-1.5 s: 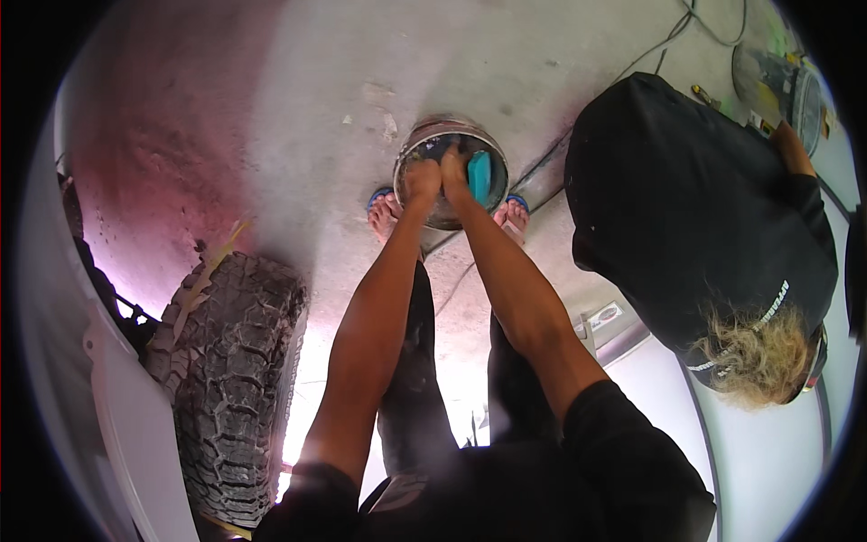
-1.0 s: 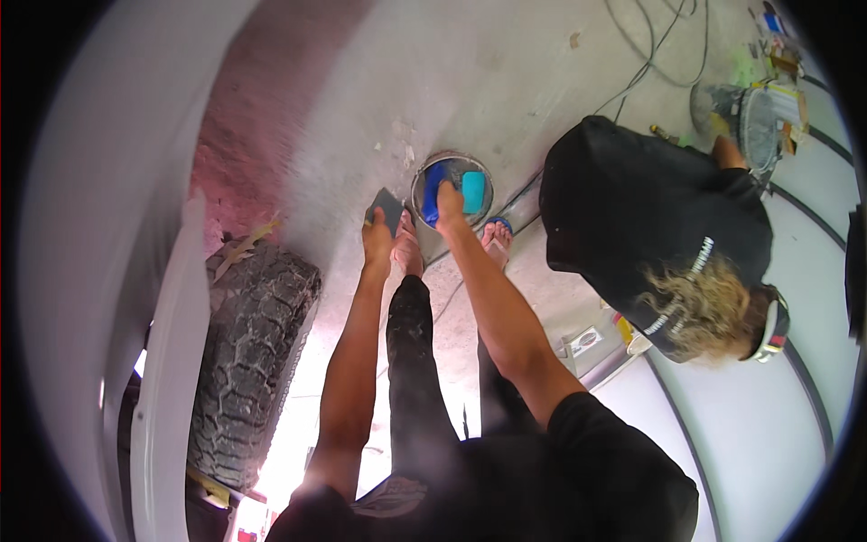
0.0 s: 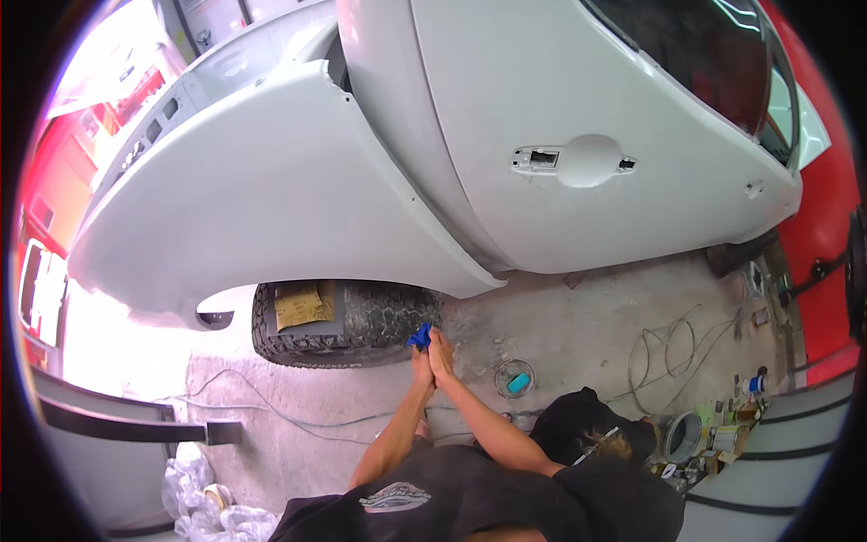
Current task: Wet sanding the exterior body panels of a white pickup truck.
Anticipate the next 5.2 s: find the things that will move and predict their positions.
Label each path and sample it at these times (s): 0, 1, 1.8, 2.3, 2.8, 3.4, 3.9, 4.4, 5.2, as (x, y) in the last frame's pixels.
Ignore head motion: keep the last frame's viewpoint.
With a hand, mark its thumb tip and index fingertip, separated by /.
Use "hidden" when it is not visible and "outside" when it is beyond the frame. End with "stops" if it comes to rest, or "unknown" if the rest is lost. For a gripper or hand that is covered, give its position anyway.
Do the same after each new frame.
blue cloth: (421, 336) outside hidden hidden hidden hidden (402, 72) (407, 75) (430, 69)
gray sandpaper sheet: hidden (347, 75) (404, 39) outside (384, 17) (274, 42) (298, 33) (312, 54) (317, 50)
left hand: (429, 341)/(437, 335) (335, 105)/(333, 73) (428, 48)/(381, 10) outside (394, 26)/outside (261, 54)/(280, 38) (292, 50)/(300, 51) (302, 77)/(293, 32) (313, 76)/(301, 34)
right hand: (427, 332)/(434, 333) outside outside outside outside outside (385, 71)/(389, 67) (409, 84)/(389, 71) (429, 70)/(402, 53)

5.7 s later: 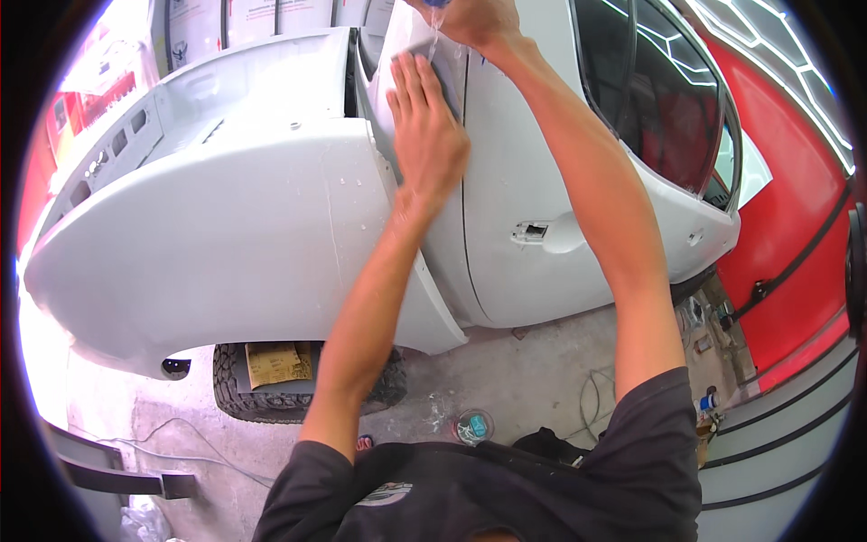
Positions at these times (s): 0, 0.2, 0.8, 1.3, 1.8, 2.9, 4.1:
blue cloth: (435, 4) (437, 1) hidden hidden hidden (561, 52) (554, 56)
gray sandpaper sheet: (431, 75) (435, 64) (412, 98) (409, 107) (430, 100) (394, 80) (448, 123)
left hand: (439, 103)/(415, 62) (461, 84)/(415, 48) (452, 115)/(398, 90) (442, 122)/(388, 98) (464, 130)/(412, 90) (435, 97)/(378, 80) (468, 147)/(437, 99)
right hand: outside/(432, 0) outside outside outside (423, 2)/outside (546, 25)/(555, 30) (541, 30)/(550, 35)

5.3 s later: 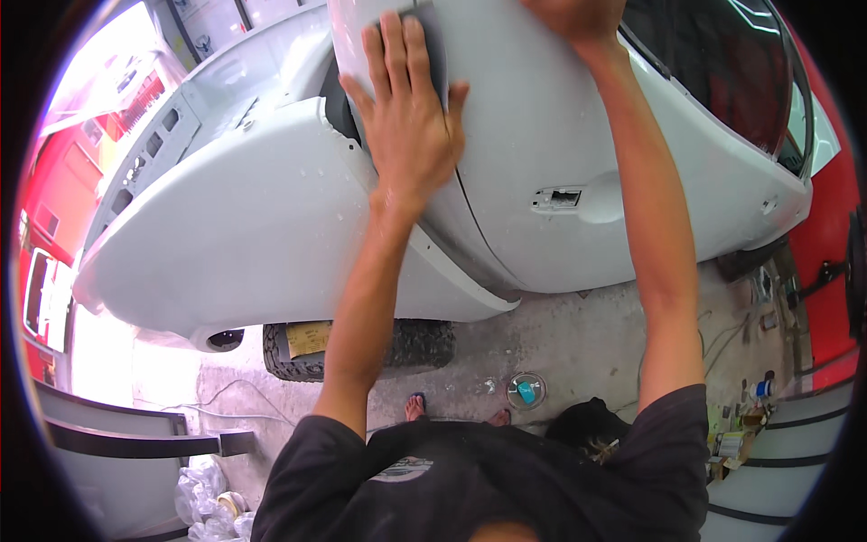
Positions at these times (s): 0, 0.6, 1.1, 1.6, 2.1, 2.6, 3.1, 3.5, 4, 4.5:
gray sandpaper sheet: (429, 43) (416, 35) (436, 83) (374, 65) (351, 67) (382, 59) (375, 28) (395, 39) (401, 48) (392, 7)
left hand: (465, 82)/(408, 23) (444, 68)/(393, 10) (470, 101)/(402, 54) (422, 73)/(350, 70) (400, 65)/(338, 70) (432, 65)/(345, 55) (410, 22)/(336, 7) (445, 60)/(360, 22) (446, 69)/(370, 23) (424, 6)/outside

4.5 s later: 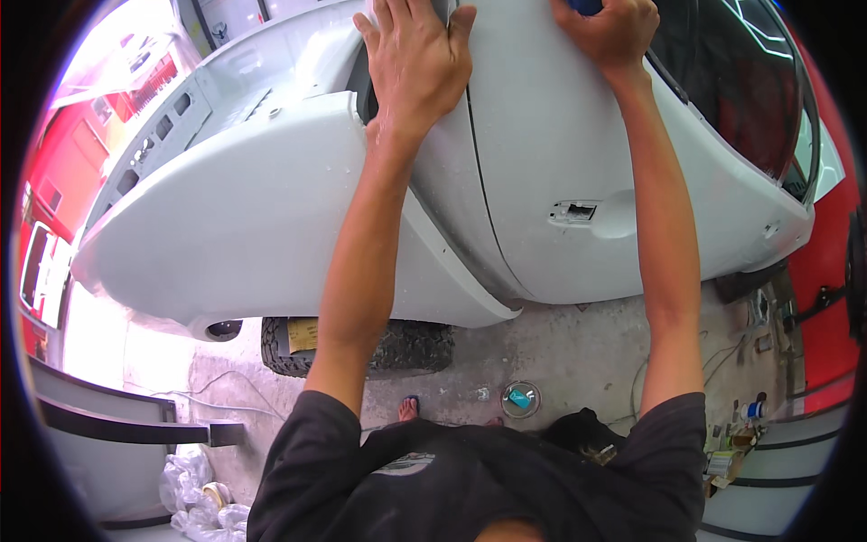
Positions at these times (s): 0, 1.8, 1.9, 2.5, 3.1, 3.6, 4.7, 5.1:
gray sandpaper sheet: (439, 9) (463, 1) (462, 2) (463, 10) (472, 70) (457, 0) outside outside
left hand: (471, 13)/outside (491, 36)/outside (488, 23)/outside (488, 36)/outside (495, 93)/(456, 32) (484, 31)/outside (475, 21)/outside outside

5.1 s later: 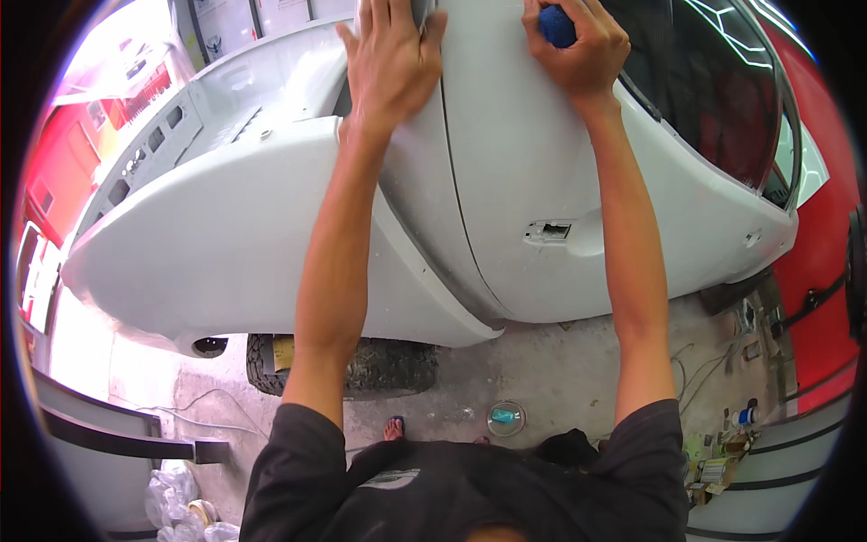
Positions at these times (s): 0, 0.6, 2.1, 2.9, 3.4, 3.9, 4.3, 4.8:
blue cloth: (555, 26) (563, 25) (573, 28) (572, 28) (560, 22) stops
gray sandpaper sheet: (420, 12) (410, 56) outside (405, 51) (374, 7) (402, 49) (423, 63) (385, 8)
left hand: (441, 18)/outside (414, 70)/(391, 38) outside (415, 79)/(391, 43) (381, 19)/(372, 5) (404, 83)/(389, 34) (414, 73)/(404, 37) (390, 20)/outside

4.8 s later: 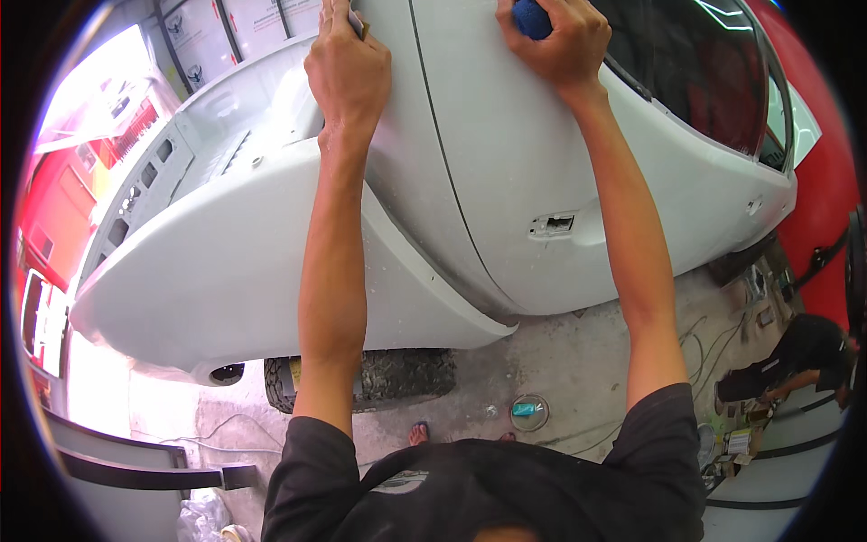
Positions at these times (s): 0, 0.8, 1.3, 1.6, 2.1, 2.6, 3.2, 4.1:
blue cloth: (531, 18) (533, 34) (536, 38) (528, 40) (531, 32) stops
gray sandpaper sheet: (355, 20) (393, 39) (414, 77) (398, 32) (431, 100) (418, 92) (362, 64) (424, 143)
left hand: (362, 32)/(350, 5) (395, 33)/outside (442, 104)/(403, 47) (420, 51)/outside (452, 133)/(422, 77) (450, 124)/(403, 75) (403, 68)/(335, 39) (453, 156)/(392, 118)

